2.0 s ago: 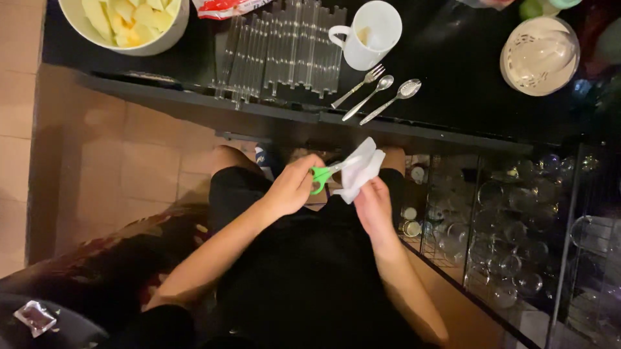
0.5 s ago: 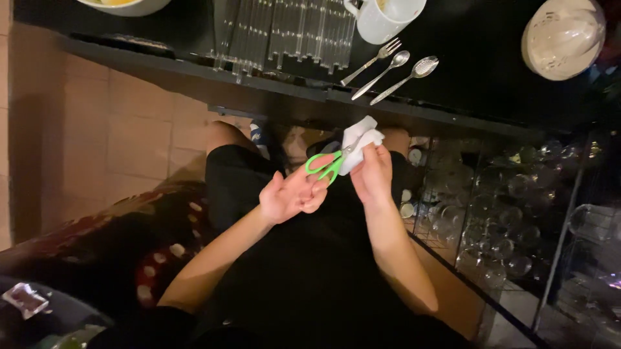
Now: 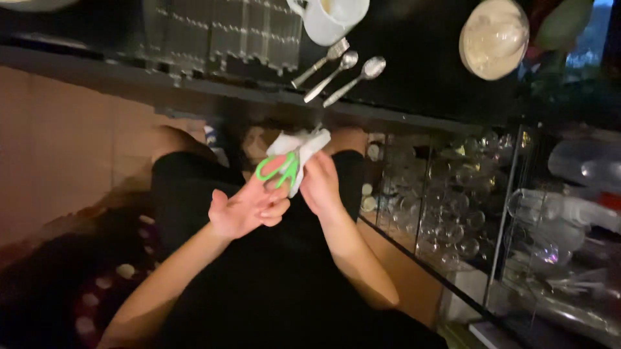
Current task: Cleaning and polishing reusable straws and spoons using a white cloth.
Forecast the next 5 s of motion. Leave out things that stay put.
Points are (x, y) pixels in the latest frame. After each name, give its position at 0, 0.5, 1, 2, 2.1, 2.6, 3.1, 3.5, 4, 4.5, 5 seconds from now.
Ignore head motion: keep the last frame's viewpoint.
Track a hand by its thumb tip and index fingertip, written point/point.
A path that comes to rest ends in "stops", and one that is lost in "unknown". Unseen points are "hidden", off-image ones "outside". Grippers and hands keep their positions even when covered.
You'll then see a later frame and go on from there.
green-handled scissors: (289, 160) (284, 163) (304, 168) (294, 168) (294, 164) (298, 163) (314, 65) (365, 13) (347, 14) stops
white cloth wipe: (305, 149) (340, 135) (318, 141) (321, 146) (321, 142) (314, 137) (376, 138) (350, 156) (349, 158) (328, 161) (317, 159)
left hand: (209, 191)/(285, 158) (237, 208)/(285, 173) (301, 218)/(306, 189) (267, 236)/(291, 175) (266, 231)/(283, 183) (267, 221)/(279, 185) (294, 89)/(290, 92) (357, 20)/(348, 12) (172, 21)/outside (167, 33)/(134, 13) (170, 70)/(157, 48)
right hand: (309, 152)/(299, 145) (346, 137)/(338, 127) (323, 142)/(312, 141) (323, 141)/(315, 136) (330, 134)/(320, 130) (328, 140)/(317, 129) (387, 140)/(379, 122) (358, 157)/(350, 143) (356, 157)/(348, 141) (335, 163)/(327, 150) (321, 160)/(311, 149)

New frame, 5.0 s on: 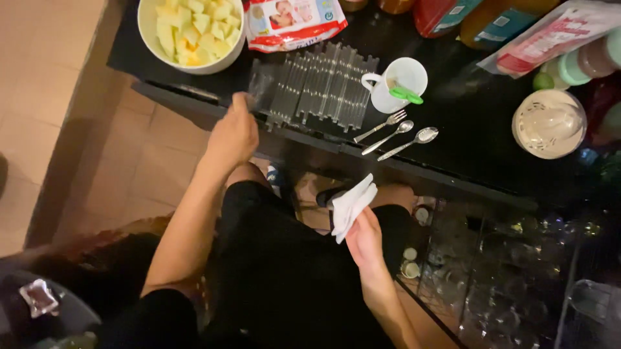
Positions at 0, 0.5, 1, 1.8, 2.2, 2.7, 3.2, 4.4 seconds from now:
white cloth wipe: (353, 206) (352, 206) (349, 219) (348, 226) (355, 224) (378, 227) (381, 223) (344, 220)
bunch of clear straws: (257, 85) (324, 182) (316, 194) (338, 208) (340, 217) (369, 200) (395, 73) hidden
bunch of clear straws: hidden (275, 94) (275, 94) (275, 94) (275, 94) (275, 94) (275, 94) (274, 73)
left hand: (251, 118)/(246, 102) (320, 199)/(332, 199) (335, 216)/(339, 206) (342, 214)/(349, 194) (351, 188)/(344, 195) (364, 152)/(357, 179) (404, 56)/(384, 64) (271, 83)/(260, 73)
right hand: (356, 206)/(349, 196) (360, 201)/(340, 191) (352, 217)/(344, 195) (349, 218)/(336, 222) (352, 216)/(332, 221) (387, 215)/(365, 199) (391, 217)/(367, 204) (344, 215)/(326, 211)

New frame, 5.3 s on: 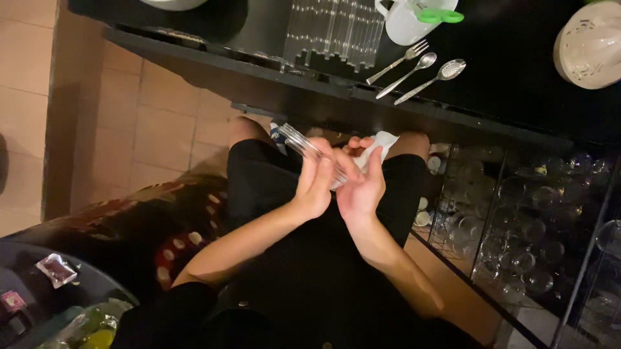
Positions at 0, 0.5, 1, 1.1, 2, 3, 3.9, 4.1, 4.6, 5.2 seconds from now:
white cloth wipe: (376, 149) (369, 147) (386, 147) (389, 148) (392, 162) (374, 168) (368, 157) (360, 152) (392, 161) (391, 172)
bunch of clear straws: (312, 153) (332, 159) (356, 158) (365, 154) hidden hidden hidden hidden hidden hidden
bunch of clear straws: (293, 34) (293, 34) (293, 34) (293, 34) hidden (293, 4) (314, 142) (322, 141) (360, 145) outside
left hand: (327, 162)/(331, 154) (335, 161)/(343, 157) (364, 151)/(362, 146) (368, 146)/(367, 143) outside (293, 23)/(274, 11) (336, 157)/(340, 148) (349, 158)/(350, 148) (363, 116)/(360, 121) outside
right hand: (380, 150)/(362, 145) (365, 154)/(347, 149) (379, 150)/(361, 154) (386, 149)/(366, 152) (398, 155)/(375, 147) (378, 161)/(356, 157) (381, 151)/(360, 141) (363, 150)/(344, 147) (393, 157)/(369, 163) (407, 161)/(377, 164)

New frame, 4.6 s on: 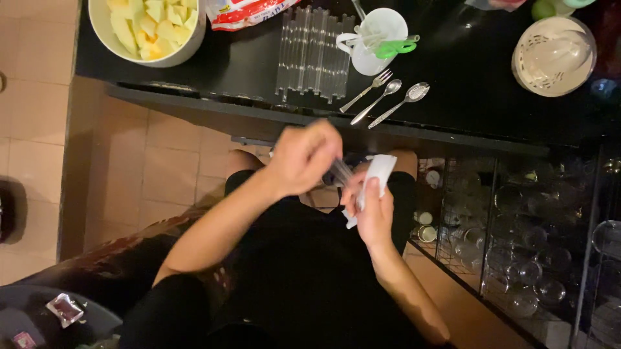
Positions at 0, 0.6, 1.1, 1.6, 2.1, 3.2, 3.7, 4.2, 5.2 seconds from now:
white cloth wipe: (374, 180) (376, 190) (369, 191) (363, 192) (350, 186) (387, 181) (393, 187) (380, 187) (375, 191)
bunch of clear straws: (337, 169) (375, 2) hidden hidden hidden hidden hidden hidden hidden
bunch of clear straws: (286, 54) (286, 54) (286, 54) (279, 33) (309, 143) (350, 86) (361, 38) (370, 2) (370, 2)
bunch of clear straws: hidden hidden hidden (295, 55) (295, 55) (295, 55) (295, 55) (295, 55) (298, 26)
left hand: (333, 143)/(331, 148) outside (292, 15)/(280, 18) (273, 59)/(262, 51) (319, 151)/(331, 152) (337, 56)/(339, 63) unknown
right hand: (373, 177)/(353, 183) (389, 179)/(362, 183) (377, 180)/(354, 184) (370, 180)/(348, 186) (365, 169)/(342, 170) (398, 167)/(377, 169) (405, 174)/(384, 177) (388, 173)/(367, 177) (380, 177)/(361, 179)

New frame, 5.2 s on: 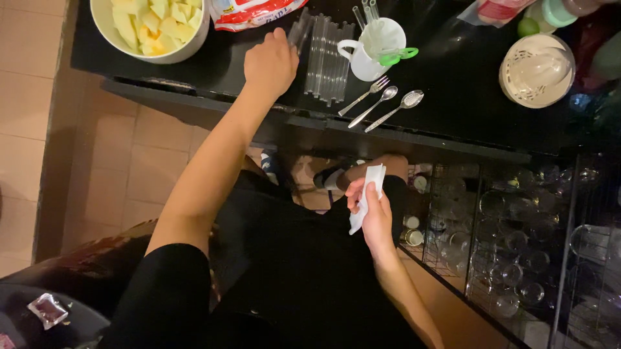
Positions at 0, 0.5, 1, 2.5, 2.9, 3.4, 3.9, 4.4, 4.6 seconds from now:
white cloth wipe: (368, 196) (366, 195) (364, 170) outside outside outside outside (345, 202) (338, 199)
bunch of clear straws: (298, 35) (283, 44) (340, 194) (401, 9) (394, 23) (398, 28) (409, 31) stops
bunch of clear straws: hidden (289, 47) (289, 47) (289, 47) (289, 47) (289, 47) (289, 47) (299, 39) (302, 38)
left hand: (296, 52)/(279, 42) (289, 49)/(282, 51) (335, 207)/(340, 204) (330, 201)/(339, 195) (334, 205)/(341, 199) (336, 209)/(341, 201) (306, 129)/(307, 125) (307, 60)/(285, 42) (305, 61)/(286, 42)
right hand: (373, 183)/(354, 185) (369, 182)/(352, 184) (355, 180)/(346, 180) outside (396, 6)/(396, 7) outside (440, 2)/outside (350, 194)/(338, 191) (340, 199)/(329, 196)

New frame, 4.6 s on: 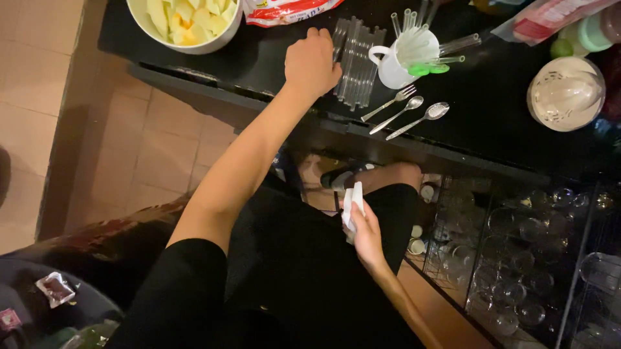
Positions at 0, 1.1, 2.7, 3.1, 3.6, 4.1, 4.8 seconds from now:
white cloth wipe: (352, 206) (367, 198) (460, 16) (455, 12) (454, 22) (384, 171) (351, 197)
bunch of clear straws: (338, 41) (344, 132) (427, 26) (431, 29) (436, 32) (441, 35) (441, 35)
left hand: (336, 64)/(320, 43) (342, 154)/(349, 150) (330, 201)/(338, 185) (334, 204)/(334, 179) (337, 189)/(343, 169) (339, 70)/(327, 61) (337, 72)/(318, 62)
right hand: (354, 206)/(343, 201) (361, 205)/(354, 189) (439, 28)/(443, 25) (449, 23)/(448, 13) (461, 17)/(466, 9) (394, 170)/(392, 166) (351, 194)/(347, 191)

